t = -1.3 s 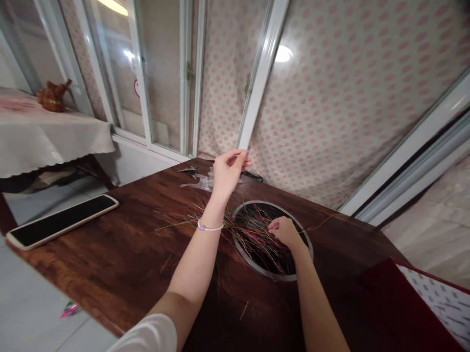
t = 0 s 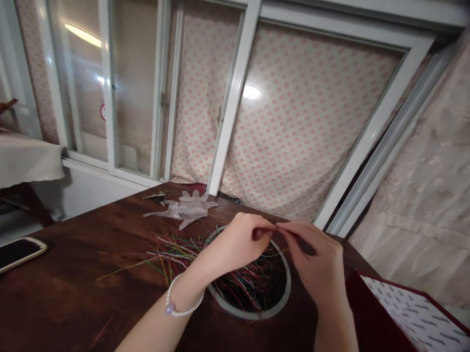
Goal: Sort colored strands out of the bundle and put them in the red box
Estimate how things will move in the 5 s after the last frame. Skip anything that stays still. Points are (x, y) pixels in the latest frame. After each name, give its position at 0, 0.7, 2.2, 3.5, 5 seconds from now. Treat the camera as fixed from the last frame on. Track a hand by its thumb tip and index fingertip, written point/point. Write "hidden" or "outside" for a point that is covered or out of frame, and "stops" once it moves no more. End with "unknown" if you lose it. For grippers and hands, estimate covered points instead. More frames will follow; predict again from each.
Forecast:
thin green strand: (275, 229) (288, 242) (286, 223) (281, 219) (283, 222)
thin orange strand: (281, 241) (293, 242) (292, 228) (287, 221) (287, 225)
left hand: (269, 234)/(283, 240) (285, 239)/(289, 248) (280, 225)/(286, 228) (275, 220)/(279, 225) (279, 224)/(280, 226)
right hand: (286, 231)/(277, 229) (296, 240)/(290, 242) (295, 227)/(290, 228) (293, 227)/(286, 221) (303, 230)/(287, 226)

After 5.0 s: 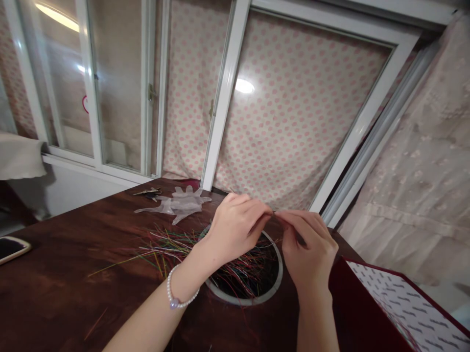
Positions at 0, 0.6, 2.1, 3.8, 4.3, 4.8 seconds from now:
thin green strand: (272, 213) (272, 224) (250, 209) hidden hidden hidden
thin orange strand: (276, 215) (282, 236) (252, 221) hidden hidden hidden
left hand: (268, 215)/(269, 217) (259, 216)/(268, 222) (249, 188)/(250, 191) (215, 220)/(215, 217) (217, 215)/(216, 213) (220, 216)/(219, 213)
right hand: (291, 219)/(276, 216) (293, 225)/(285, 229) (253, 220)/(245, 228) unknown

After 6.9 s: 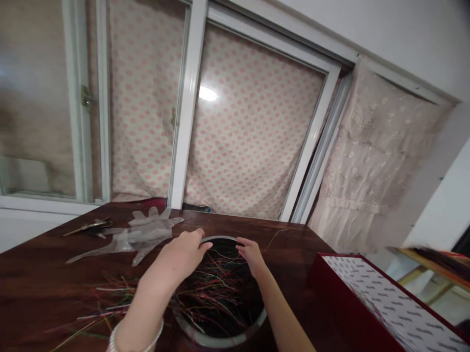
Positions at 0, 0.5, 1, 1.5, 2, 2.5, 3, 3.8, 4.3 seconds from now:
long green strand: hidden (233, 235) (242, 229) (198, 207) (226, 223) (229, 228) (253, 243) (253, 257) (247, 273)
thin orange-brown strand: hidden hidden hidden hidden (254, 253) (252, 255) (268, 248) (268, 248) (262, 249)
right hand: (236, 240)/(236, 238) (246, 238)/(235, 229) (259, 235)/(248, 222) (263, 242)/(261, 238) (253, 250)/(254, 250) (255, 244)/(256, 247) (277, 237)/(268, 240) (273, 240)/(267, 241) (269, 244)/(260, 248)

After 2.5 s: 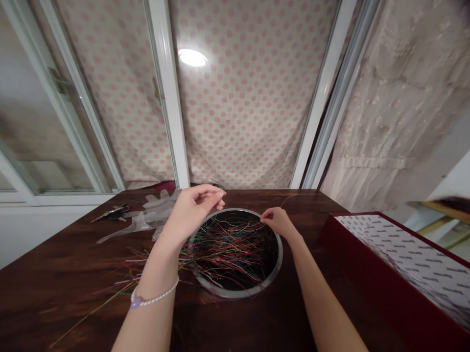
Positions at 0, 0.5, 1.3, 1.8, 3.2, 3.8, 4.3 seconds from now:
long green strand: (225, 199) (252, 212) (252, 225) (247, 241) (235, 288) (242, 271) (259, 225)
thin orange-brown strand: (259, 223) (267, 215) (266, 215) (260, 217) (274, 218) (276, 213) (272, 211)
left hand: (228, 194)/(226, 196) (253, 208)/(257, 208) (258, 215)/(266, 218) (259, 221)/(260, 208) (267, 213)/(267, 216) (270, 209)/(271, 210) (269, 211)/(273, 207)
right hand: (260, 213)/(262, 215) (276, 203)/(266, 207) (272, 206)/(265, 208) (268, 210)/(257, 216) (275, 200)/(269, 202) (283, 191)/(282, 189) (276, 202)/(269, 200)

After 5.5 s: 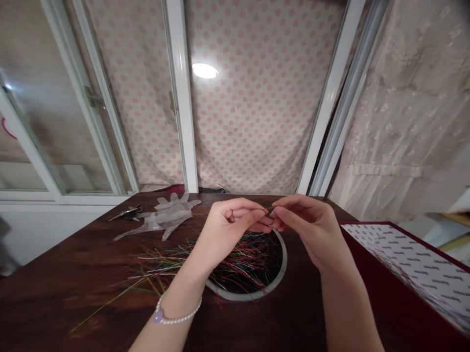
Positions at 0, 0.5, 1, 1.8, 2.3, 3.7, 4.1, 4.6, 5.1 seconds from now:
long green strand: (267, 216) (259, 209) (259, 213) (250, 209) (256, 209) (258, 210) (256, 216) (256, 224) (251, 224)
thin orange-brown strand: (270, 213) (263, 207) (262, 213) (255, 211) (261, 211) (262, 213) (259, 218) (262, 226) (256, 226)
left hand: (266, 212)/(269, 215) (257, 209)/(261, 213) (254, 208)/(261, 214) (246, 209)/(252, 214) (244, 207)/(256, 210) (250, 210)/(258, 216) (246, 213)/(254, 218) (245, 227)/(253, 233) (239, 221)/(245, 232)
right hand: (277, 210)/(274, 207) (273, 208)/(263, 206) (269, 206)/(266, 211) (263, 211)/(255, 210) (262, 210)/(264, 218) (274, 210)/(260, 214) (269, 215)/(256, 221) (275, 221)/(265, 226) (272, 223)/(260, 233)

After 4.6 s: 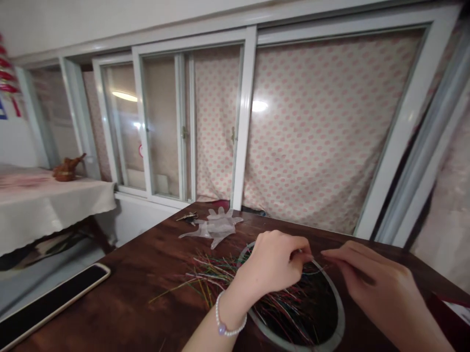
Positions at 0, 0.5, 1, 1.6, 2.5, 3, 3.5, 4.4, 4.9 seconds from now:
long green strand: (314, 256) (308, 254) (313, 252) (276, 227) (271, 247) hidden hidden hidden hidden
thin orange-brown strand: (322, 260) (313, 259) (333, 261) (282, 240) (274, 255) hidden hidden hidden hidden
thin colored strand: hidden hidden hidden hidden hidden hidden hidden (302, 269) (301, 242)
left hand: (301, 256)/(310, 265) (295, 248)/(302, 261) (307, 247)/(307, 261) (271, 210)/(276, 217) (252, 204)/(256, 201) (268, 231)/(267, 223) (270, 243)/(268, 226) (305, 271)/(305, 267) (301, 238)/(296, 240)
right hand: (339, 258)/(326, 261) (333, 261)/(317, 267) (349, 251)/(330, 252) (284, 243)/(281, 254) (283, 253)/(279, 258) unknown

